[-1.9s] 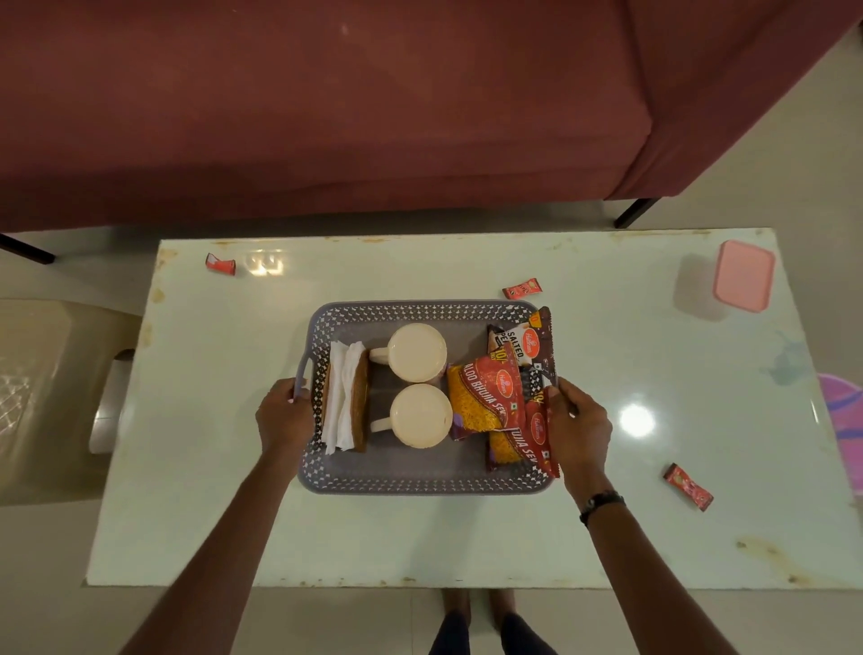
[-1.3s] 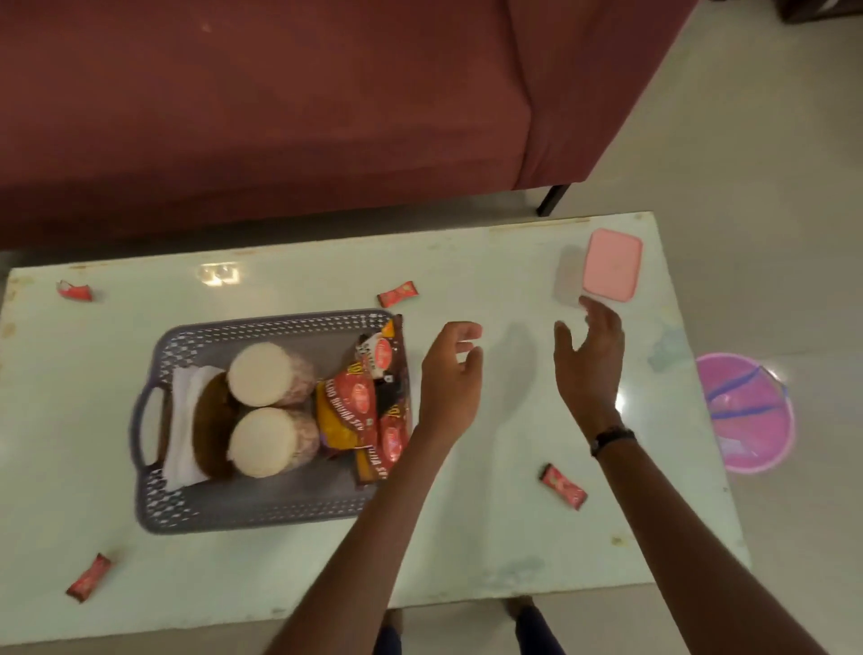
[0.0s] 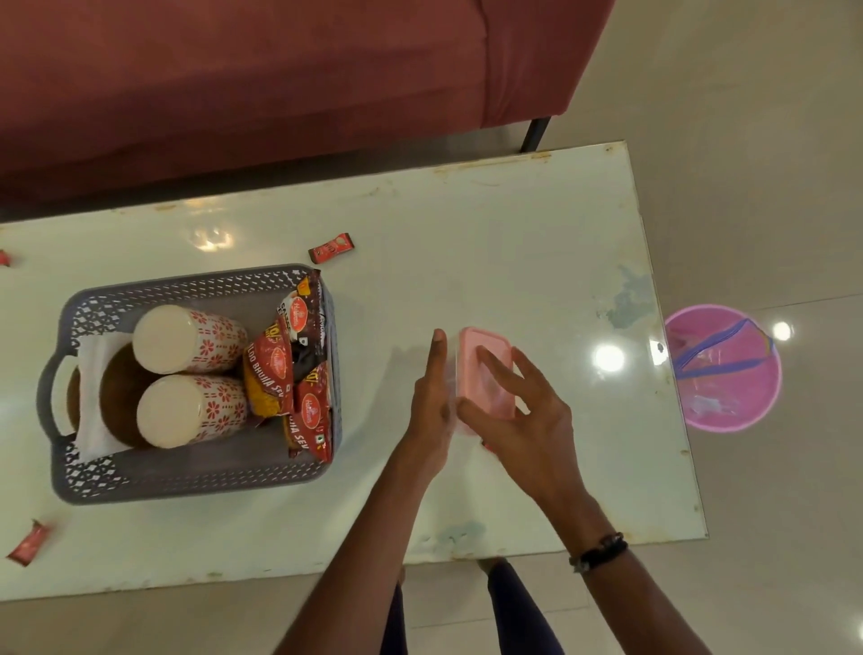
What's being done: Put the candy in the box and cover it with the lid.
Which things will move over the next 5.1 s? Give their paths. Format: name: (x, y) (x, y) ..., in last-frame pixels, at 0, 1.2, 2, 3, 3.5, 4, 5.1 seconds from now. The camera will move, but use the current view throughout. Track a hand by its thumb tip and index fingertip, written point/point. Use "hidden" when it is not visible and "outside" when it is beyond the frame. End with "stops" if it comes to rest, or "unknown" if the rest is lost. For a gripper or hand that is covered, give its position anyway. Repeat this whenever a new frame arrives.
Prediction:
clear plastic box: (475, 388) (469, 352) (460, 328) stops
pink plastic lid: (487, 377) (520, 344) (532, 325) stops
red wrapped candy: (505, 451) (505, 451) (505, 451) (457, 334) (445, 341) hidden hidden
red wrapped candy: (332, 247) (332, 247) (332, 247) (332, 247) (343, 240) (463, 337) hidden
red wrapped candy: (28, 542) (28, 542) (28, 542) (28, 542) (28, 542) (28, 542) (45, 507)
left hand: (442, 337)/(485, 345) (465, 344)/(459, 342) (437, 345)/(431, 332) (390, 329)/(393, 314) (344, 263)/(330, 225) (463, 331)/(444, 317) (24, 515)/(26, 516)
right hand: (454, 407)/(479, 346) (525, 350)/(515, 317) (545, 338)/(562, 323) (447, 336)/(465, 326) (449, 340)/(447, 341) (492, 330)/(488, 322) outside

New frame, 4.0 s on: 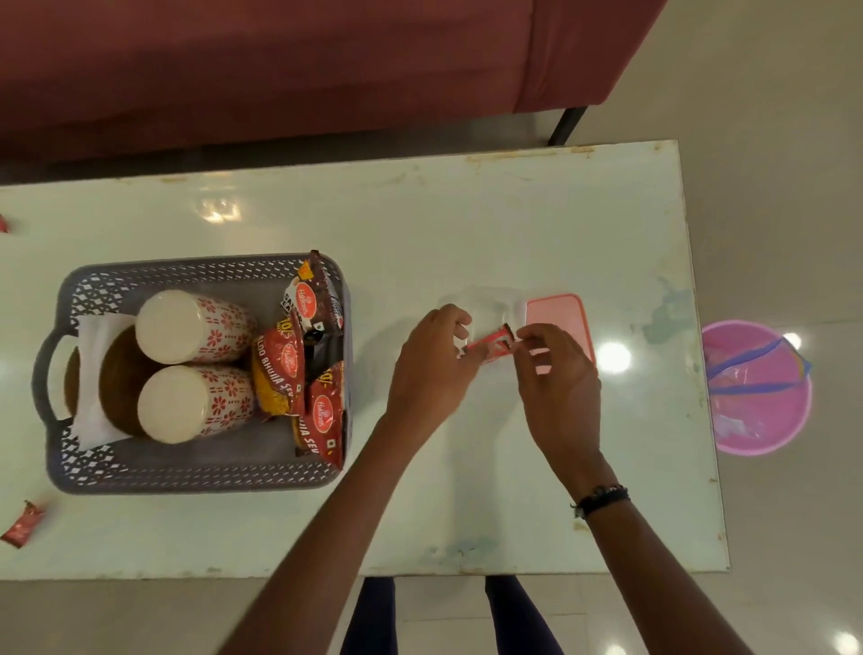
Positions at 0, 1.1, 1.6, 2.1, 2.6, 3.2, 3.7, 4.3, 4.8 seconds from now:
pink plastic lid: (560, 332) (560, 332) (560, 332) (560, 332) (560, 332) (560, 332) (559, 335) (517, 322) (493, 327)
red wrapped candy: (22, 524) (7, 497) outside outside (82, 373) (481, 351) hidden hidden hidden
red wrapped candy: (3, 224) (3, 224) outside (16, 344) (165, 362) (526, 347) hidden hidden hidden
left hand: (492, 339)/(472, 322) (16, 498)/(19, 500) outside outside (53, 383)/(104, 374) (462, 345)/(458, 361) (451, 359)/(449, 337) (469, 366)/(446, 326) (458, 366)/(448, 331)
right hand: (524, 340)/(520, 331) outside (10, 266)/outside (11, 354)/(5, 352) (135, 372)/(142, 347) (525, 347)/(524, 344) (546, 358)/(600, 324) (511, 350)/(522, 343) (460, 342)/(488, 316)

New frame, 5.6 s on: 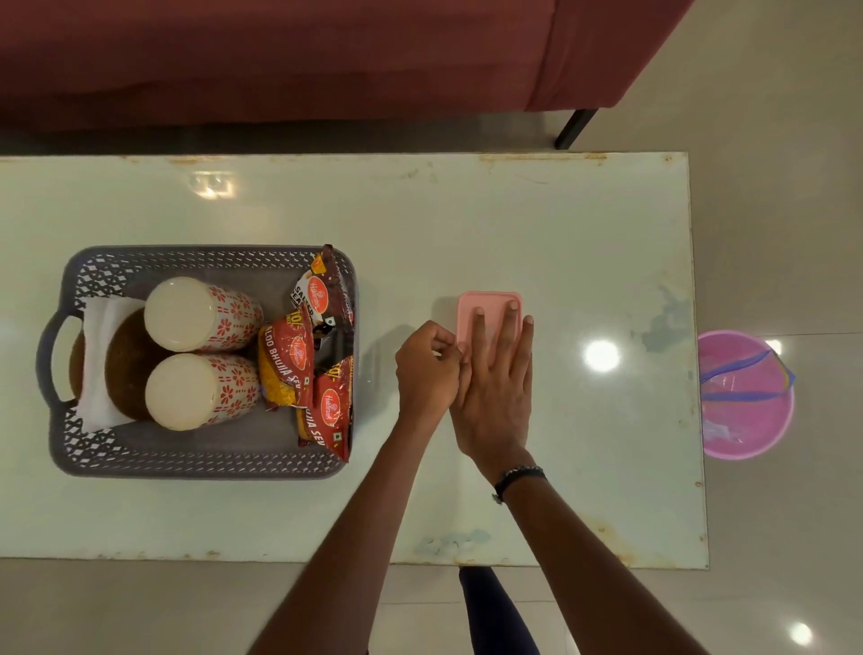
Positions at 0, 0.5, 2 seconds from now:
clear plastic box: (484, 334) (486, 333) (398, 366)
pink plastic lid: (488, 331) (490, 329) (394, 366)
left hand: (458, 339)/(456, 341) (462, 292)/(460, 302) (385, 428)/(376, 377)
right hand: (462, 363)/(487, 316) (469, 355)/(488, 312) (422, 373)/(456, 343)

